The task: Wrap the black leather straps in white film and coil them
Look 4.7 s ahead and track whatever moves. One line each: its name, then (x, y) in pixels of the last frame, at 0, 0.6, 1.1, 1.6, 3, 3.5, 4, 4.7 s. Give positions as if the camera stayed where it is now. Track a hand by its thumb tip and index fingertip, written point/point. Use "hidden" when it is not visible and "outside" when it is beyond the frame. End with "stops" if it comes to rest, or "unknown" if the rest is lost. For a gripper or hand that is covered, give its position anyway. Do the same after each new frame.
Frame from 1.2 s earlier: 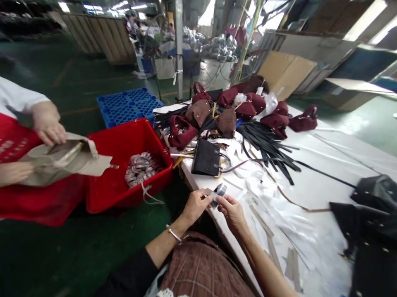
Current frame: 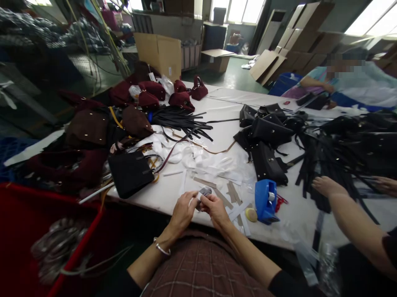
film-wrapped coiled black strap: (204, 196) (228, 197) (233, 197) (237, 195) (234, 193) (202, 181) (209, 187) (222, 202)
small cardboard strip: (199, 196) (231, 196) (237, 197) (238, 191) (231, 194) (198, 188) (205, 193) hidden
piece of clear tape: hidden hidden (276, 209) (279, 224) hidden hidden hidden hidden
left hand: (197, 200)/(200, 193) (233, 196)/(230, 196) (239, 197)/(235, 196) (237, 191)/(236, 193) (231, 199)/(228, 193) (203, 196)/(197, 185) (209, 198)/(204, 193) unknown
right hand: (201, 196)/(203, 201) (274, 205)/(270, 204) (277, 211)/(275, 214) (281, 226)/(283, 232) (230, 195)/(231, 195) unknown

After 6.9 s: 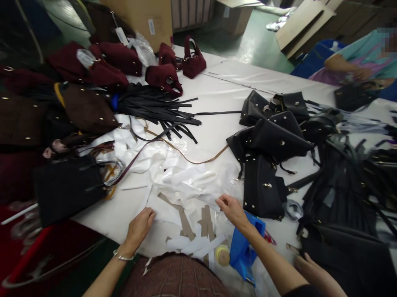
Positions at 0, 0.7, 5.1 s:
white film sleeve: (185, 200) (183, 194) outside
left hand: (152, 214)/(152, 218) (167, 229)/(179, 227) unknown
right hand: (217, 199)/(220, 207) (199, 198)/(197, 197) unknown

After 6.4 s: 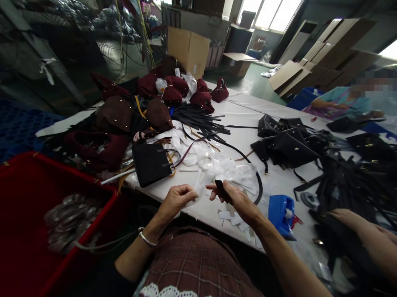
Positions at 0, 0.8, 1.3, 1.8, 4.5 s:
black leather strap: (248, 200) (246, 187) (252, 187) (240, 176) (183, 149)
white film sleeve: (198, 190) (192, 209) (195, 208) (190, 213) (131, 207)
left hand: (198, 192)/(194, 199) (191, 207)/(190, 209) (197, 204)/(194, 208) (198, 204)/(197, 204) (131, 196)/(132, 199)
right hand: (222, 181)/(207, 187) (204, 201)/(206, 201) (214, 191)/(212, 194) (252, 157)/(250, 155) (191, 94)/(193, 94)

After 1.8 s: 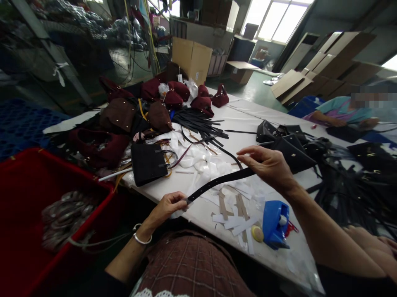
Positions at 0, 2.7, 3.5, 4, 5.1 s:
black leather strap: (230, 177) (174, 147) (113, 137) (173, 170) (229, 184)
white film sleeve: (180, 211) (124, 201) (118, 170) (164, 166) (227, 185)
left hand: (188, 202)/(188, 204) (125, 190)/(125, 194) (116, 145)/(123, 150) (160, 150)/(163, 152) (222, 184)/(219, 194)
right hand: (239, 158)/(239, 156) (178, 96)/(182, 97) outside/(47, 49) unknown

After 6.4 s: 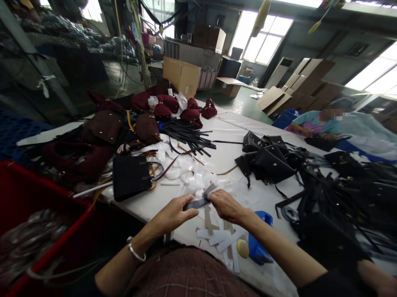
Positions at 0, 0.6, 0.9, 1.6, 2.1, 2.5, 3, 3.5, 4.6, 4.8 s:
black leather strap: (200, 202) (209, 186) (202, 206) (198, 179) (198, 178) (193, 210) (190, 175) (189, 189) (197, 187) (198, 199)
white film sleeve: (198, 203) (207, 188) (200, 207) (198, 179) (198, 178) (191, 210) (190, 175) (189, 189) (197, 187) (198, 199)
left hand: (198, 207)/(196, 208) (203, 199)/(208, 206) (196, 210)/(194, 218) (193, 196)/(198, 194) (190, 204)/(204, 221) (173, 204)/(175, 198) (186, 194)/(192, 205) (171, 189)/(175, 194) (185, 201)/(190, 212) (178, 192)/(189, 200)
right hand: (212, 201)/(207, 205) (213, 182)/(208, 184) (199, 215)/(204, 217) (196, 178)/(190, 176) (195, 173)/(191, 169) (187, 214)/(195, 224) (192, 168)/(185, 170) (185, 196)/(188, 203) (191, 192)/(193, 197) (189, 206)/(195, 217)

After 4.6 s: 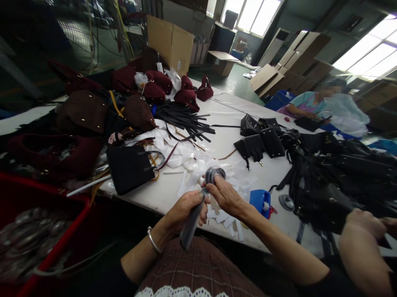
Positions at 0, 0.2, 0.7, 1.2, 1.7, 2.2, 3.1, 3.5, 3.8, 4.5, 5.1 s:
black leather strap: (212, 177) (214, 189) (223, 209) (236, 213) (206, 203) (204, 203) (196, 197) (196, 198) (199, 195) (205, 190) (206, 183)
white film sleeve: (212, 177) (214, 189) (223, 209) (236, 213) (206, 203) (204, 203) (196, 197) (196, 198) (199, 195) (205, 190) (206, 183)
left hand: (203, 194)/(209, 203) (193, 184)/(205, 191) (214, 194)/(221, 198) (234, 214)/(233, 214) (204, 209)/(204, 210) (204, 211)/(202, 211) (197, 206)/(196, 203) (199, 206)/(196, 204) (201, 204)/(198, 202) (206, 197)/(202, 194) (204, 187)/(200, 187)
right hand: (207, 183)/(208, 188) (206, 197)/(211, 206) (225, 192)/(219, 213) unknown

